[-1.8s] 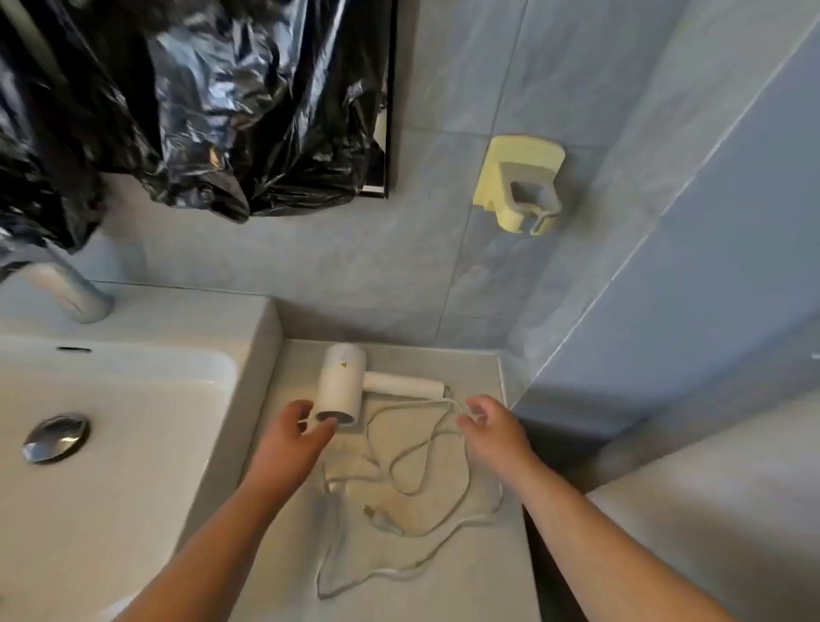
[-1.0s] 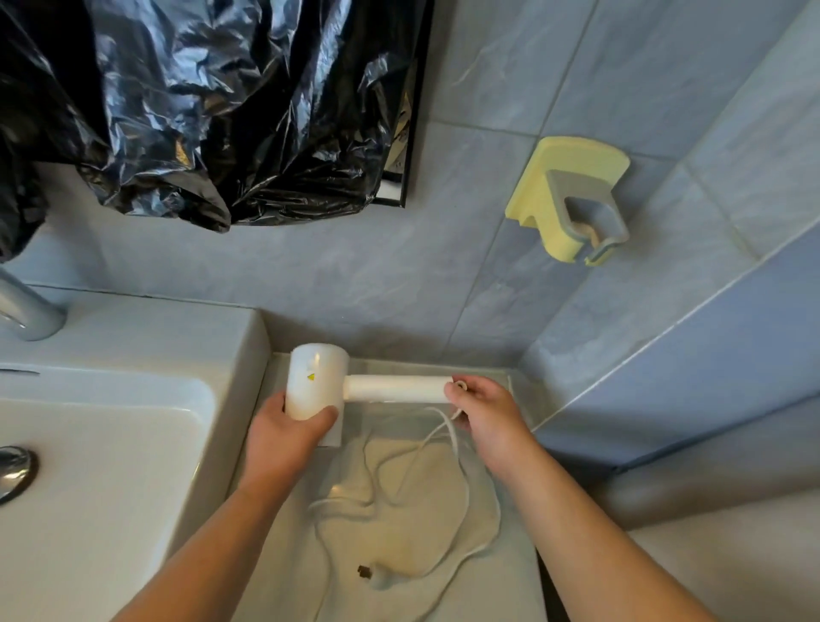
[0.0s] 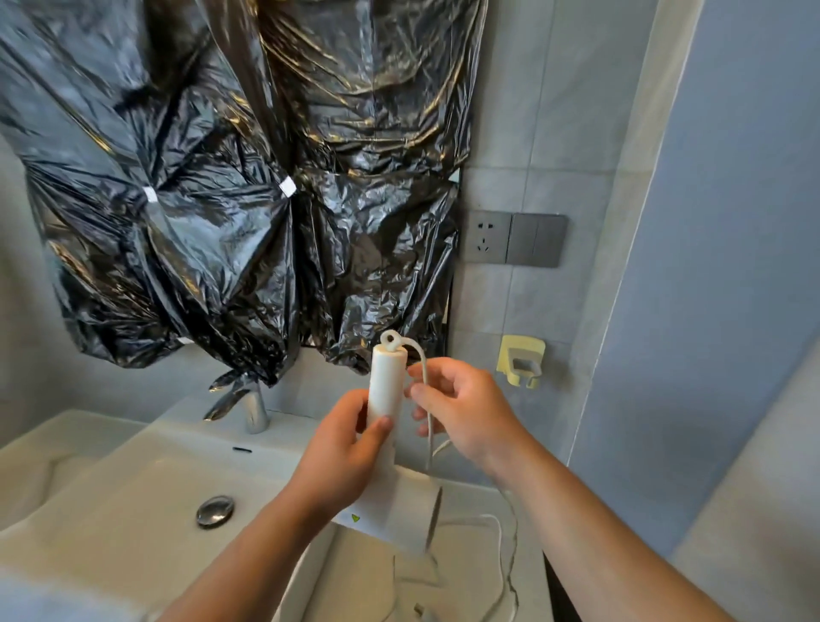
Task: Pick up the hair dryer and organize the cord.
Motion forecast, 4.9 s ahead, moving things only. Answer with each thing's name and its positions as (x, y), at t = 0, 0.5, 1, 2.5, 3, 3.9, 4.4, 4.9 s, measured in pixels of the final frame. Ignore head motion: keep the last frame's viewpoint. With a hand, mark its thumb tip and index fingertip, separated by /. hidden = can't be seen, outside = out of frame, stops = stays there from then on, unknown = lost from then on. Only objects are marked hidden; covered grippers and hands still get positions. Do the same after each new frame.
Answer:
white hair dryer with cord: (383, 472) (338, 414) (323, 388) (348, 283) (349, 328) (335, 376) (344, 359) (346, 309)
left hand: (389, 414)/(391, 410) (332, 362)/(335, 362) (302, 330)/(318, 336) (341, 309)/(319, 304) (339, 344)/(322, 329) (306, 389)/(310, 366) (323, 363)/(336, 336) (343, 340)/(316, 335)
right hand: (413, 384)/(404, 377) (380, 402)/(377, 387) (337, 405)/(367, 357) (392, 295)/(361, 305) (360, 355)/(346, 350) (373, 317)/(375, 325) (389, 352)/(378, 356) (353, 320)/(364, 330)

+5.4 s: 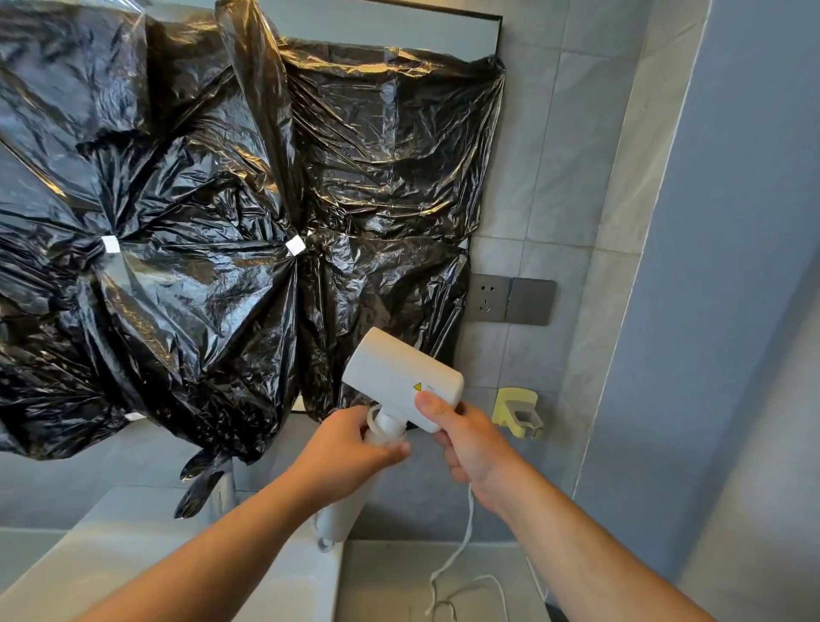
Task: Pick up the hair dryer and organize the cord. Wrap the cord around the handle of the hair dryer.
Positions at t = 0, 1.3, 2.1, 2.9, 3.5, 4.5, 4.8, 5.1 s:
white hair dryer with cord: (396, 395) (382, 410) (396, 438) (376, 367) (366, 445) (379, 522) (351, 559) outside
left hand: (410, 446)/(388, 444) (395, 452)/(385, 429) (390, 436)/(386, 389) (374, 365)/(370, 375) (367, 445)/(375, 404) (389, 550)/(342, 497) (354, 574)/(334, 544) outside/(307, 609)
right hand: (419, 397)/(417, 407) (409, 403)/(418, 416) (402, 418)/(423, 431) (405, 400)/(390, 394) (423, 454)/(416, 454) (417, 543)/(410, 532) (385, 584)/(382, 585) outside

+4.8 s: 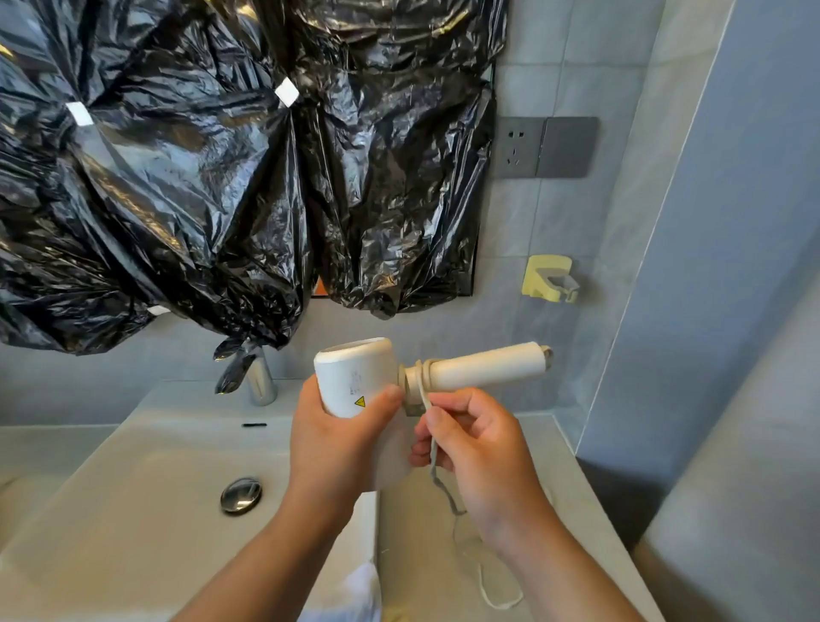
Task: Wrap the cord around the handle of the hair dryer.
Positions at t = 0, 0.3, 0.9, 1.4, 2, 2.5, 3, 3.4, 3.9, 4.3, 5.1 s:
white hair dryer with cord: (391, 389) (359, 464) outside outside outside outside outside outside outside outside outside
left hand: (396, 397)/(371, 381) (353, 474)/(352, 449) outside/(317, 609) outside/(270, 616) outside/(198, 607) outside outside outside outside outside outside
right hand: (429, 409)/(425, 409) (385, 494)/(382, 528) outside outside outside outside outside outside outside outside outside

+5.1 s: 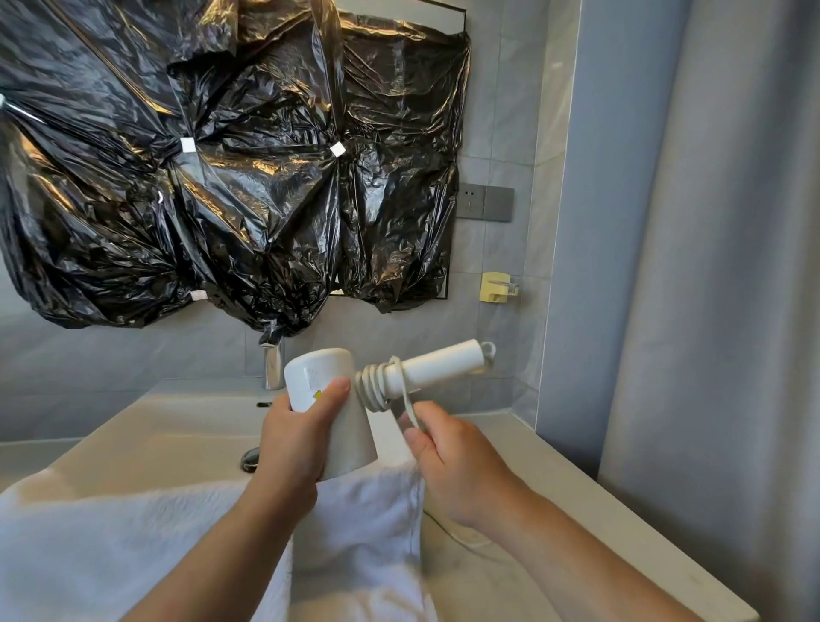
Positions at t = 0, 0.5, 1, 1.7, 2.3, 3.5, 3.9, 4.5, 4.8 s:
white hair dryer with cord: (351, 395) (350, 399) (347, 430) (368, 421) (363, 406) (382, 414) (382, 422) (387, 461) (393, 467)
left hand: (348, 383)/(343, 388) (352, 389)/(336, 393) (343, 421)/(356, 413) (378, 429)/(347, 387) (354, 392)/(354, 397) (394, 417)/(355, 382) (397, 425)/(336, 360) (388, 483)/(377, 457) (405, 448)/(389, 444)
right hand: (407, 425)/(402, 434) (411, 432)/(391, 406) (424, 475)/(422, 467) (420, 431)/(399, 430) (416, 433)/(428, 468) (415, 439)/(417, 415) (419, 442)/(429, 400) (431, 460)/(421, 424) (429, 414)/(406, 391)

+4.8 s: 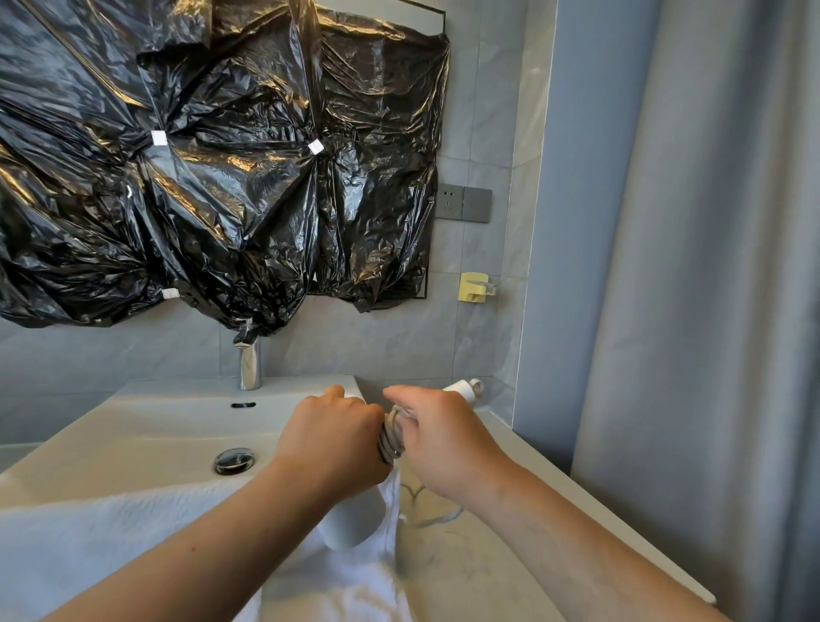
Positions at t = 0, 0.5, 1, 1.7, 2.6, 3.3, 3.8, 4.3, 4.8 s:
white hair dryer with cord: (365, 464) (357, 467) (356, 479) (364, 477) (378, 434) (337, 468) (366, 406) (344, 394) (338, 425)
left hand: (378, 446)/(362, 442) (395, 453)/(386, 434) (394, 467)/(389, 453) (402, 458)/(389, 448) (362, 422)/(382, 434) (328, 462)/(353, 452) (366, 424)/(342, 359) (344, 400)/(323, 375) (318, 434)/(345, 409)
right hand: (402, 411)/(379, 389) (409, 425)/(410, 410) (408, 440)/(393, 403) (397, 409)/(389, 392) (422, 385)/(427, 382) (440, 484)/(412, 461) (437, 415)/(425, 411) (418, 404)/(404, 383) (432, 445)/(422, 443)

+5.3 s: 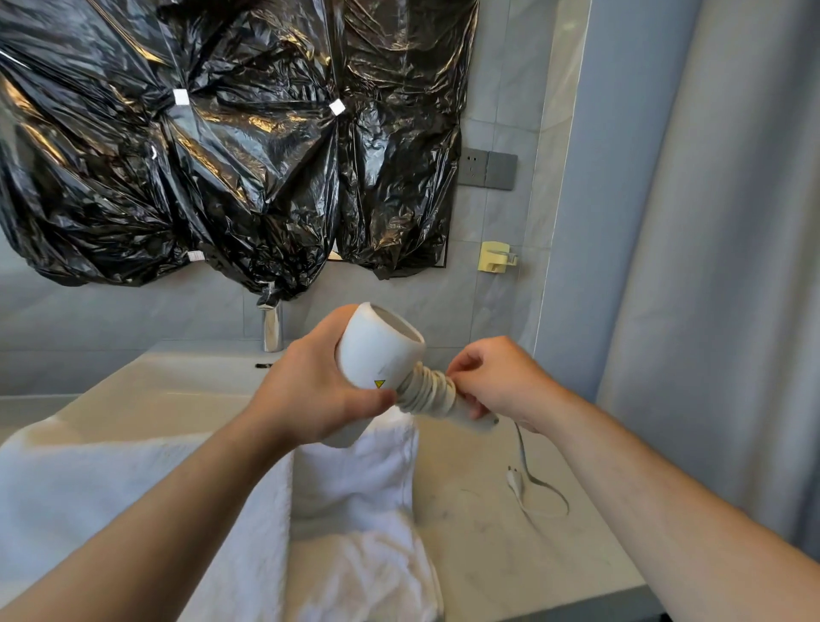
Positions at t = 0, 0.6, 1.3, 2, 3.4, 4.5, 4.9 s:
white hair dryer with cord: (391, 372) (374, 349) (354, 335) (379, 357) (354, 339) (379, 372) (380, 381)
left hand: (394, 394)/(382, 315) (383, 362)/(344, 309) (333, 347)/(360, 338) (375, 365)/(372, 301) (332, 322)/(357, 341) (355, 378)/(372, 375) (341, 362)/(375, 406)
right hand: (455, 379)/(447, 384) (448, 337)/(428, 338) (442, 359)/(455, 355) (466, 353)/(454, 366) (451, 323)/(453, 302) (461, 320)/(459, 322) (452, 338)/(457, 329)

